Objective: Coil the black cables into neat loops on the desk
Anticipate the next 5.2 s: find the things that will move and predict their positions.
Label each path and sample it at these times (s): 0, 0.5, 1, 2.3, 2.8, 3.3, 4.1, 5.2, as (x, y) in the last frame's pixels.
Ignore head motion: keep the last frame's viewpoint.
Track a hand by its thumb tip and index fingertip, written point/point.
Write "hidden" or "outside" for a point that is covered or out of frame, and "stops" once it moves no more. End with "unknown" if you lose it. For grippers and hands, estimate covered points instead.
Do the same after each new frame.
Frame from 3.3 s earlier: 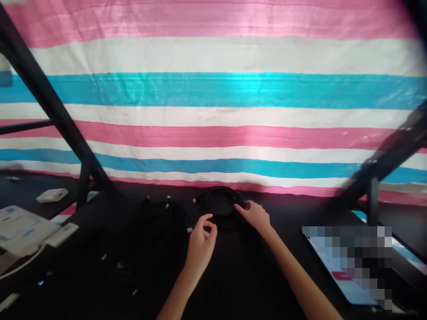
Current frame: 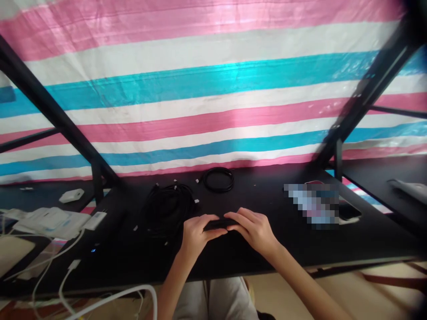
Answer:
black cable: (220, 226) (229, 227) (230, 228) (229, 216) (220, 230) (219, 235) (235, 215) (213, 202)
left hand: (225, 229)/(219, 222) (219, 227)/(227, 219) (211, 217)/(214, 233) (204, 225)/(192, 231) (199, 221)/(204, 224) (203, 222)/(207, 225) (205, 224)/(205, 222) (186, 215)/(192, 214)
right hand: (229, 226)/(224, 216) (237, 226)/(224, 216) (228, 230)/(241, 239) (250, 205)/(260, 218) (225, 222)/(219, 210) (218, 221)/(218, 225) (244, 195)/(240, 200) (247, 194)/(235, 181)

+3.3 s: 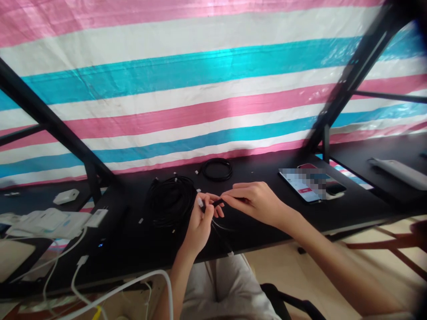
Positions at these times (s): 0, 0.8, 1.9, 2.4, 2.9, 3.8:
black cable: (227, 213) (238, 197) (219, 185) (220, 189) (218, 166) (212, 161)
left hand: (212, 203)/(214, 206) (210, 208)/(209, 207) (194, 199)/(198, 199) (194, 198)/(204, 202) (205, 166)/(206, 169) (201, 164)/(204, 168)
right hand: (226, 200)/(224, 205) (247, 176)/(243, 182) (250, 174)/(238, 164) (244, 178)/(233, 186) (229, 171)/(229, 167) (227, 162)/(224, 160)

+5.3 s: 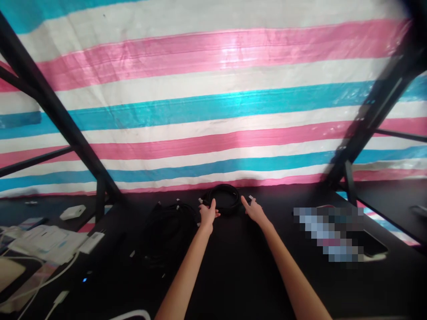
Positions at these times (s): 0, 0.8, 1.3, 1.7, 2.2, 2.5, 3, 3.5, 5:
black cable: hidden (169, 240) (166, 252) (175, 265) (183, 278) (194, 263) (211, 278) (189, 293) (208, 276)
left hand: (219, 198)/(212, 200) (171, 245)/(174, 246) (183, 272)/(185, 257) (153, 268)/(145, 261) (162, 283)/(160, 282) (176, 268)/(172, 266) (191, 248)/(203, 251) (178, 258)/(175, 248) (159, 244)/(159, 241)
right hand: (242, 198)/(245, 204) (246, 201)/(246, 198) (186, 243)/(177, 243) (200, 260)/(200, 252) (202, 258)/(204, 251) (221, 257)/(215, 240) (225, 276)/(218, 271) (346, 218)/(329, 221) unknown

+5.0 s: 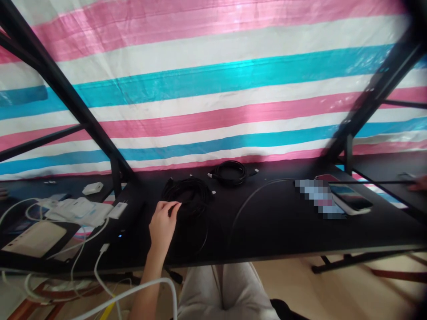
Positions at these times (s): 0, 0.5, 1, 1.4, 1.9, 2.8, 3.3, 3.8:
black cable: (223, 227) (215, 213) (211, 202) (211, 206) (233, 211) (226, 213) (232, 215) (240, 209)
left hand: (180, 205)/(179, 204) (154, 195)/(154, 196) (178, 187)/(178, 204) (174, 190)/(179, 195) (183, 200)/(182, 196) (219, 242)/(228, 246) (202, 234)/(204, 231) (227, 222)/(222, 221)

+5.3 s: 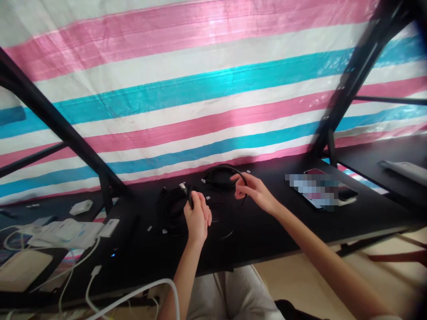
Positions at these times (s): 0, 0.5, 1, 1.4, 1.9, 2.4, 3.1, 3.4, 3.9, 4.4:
black cable: (220, 203) (228, 212) (222, 204) (234, 216) (235, 181) (232, 203) (223, 193) (221, 196) (233, 201) (241, 175)
left hand: (197, 190)/(206, 200) (232, 205)/(229, 214) (199, 203)/(205, 216) (202, 204)/(201, 192) (217, 221)/(220, 200) (209, 227)/(225, 200) (217, 210)/(212, 210) (197, 195)/(206, 194) (202, 195)/(227, 187) (216, 202)/(218, 197)
right hand: (237, 187)/(235, 180) (221, 198)/(236, 202) (241, 181)/(246, 201) (228, 193)/(238, 197) (258, 149)/(263, 167) (239, 168)/(251, 181) (245, 161)/(252, 177) (238, 174)/(247, 188) (234, 173)/(245, 189) (275, 140)/(274, 163)

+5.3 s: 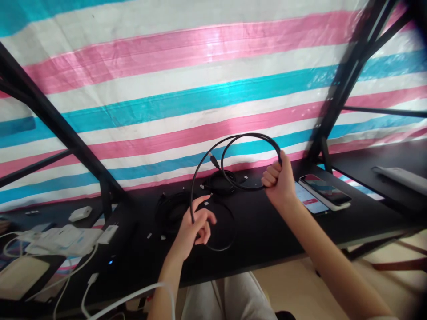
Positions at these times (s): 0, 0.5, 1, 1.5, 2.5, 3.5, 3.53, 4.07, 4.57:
black cable: (235, 173) (225, 185) (225, 187) (225, 225) (225, 224) (223, 221) (223, 221) (225, 203) (228, 216)
left hand: (209, 213)/(210, 201) (192, 196)/(184, 184) (206, 201)/(208, 201) (226, 216)/(231, 215) (217, 210)/(212, 228) (215, 216)/(214, 218) (214, 215)/(212, 214) (206, 208)/(207, 217) (217, 213)/(215, 214)
right hand: (284, 148)/(283, 174) (261, 178)/(265, 200) (242, 195)/(252, 217) (235, 211)/(225, 194) (226, 212)/(237, 216) (225, 216)/(232, 222) (224, 213)/(235, 222) (248, 185)/(262, 207) (238, 211)/(243, 184)

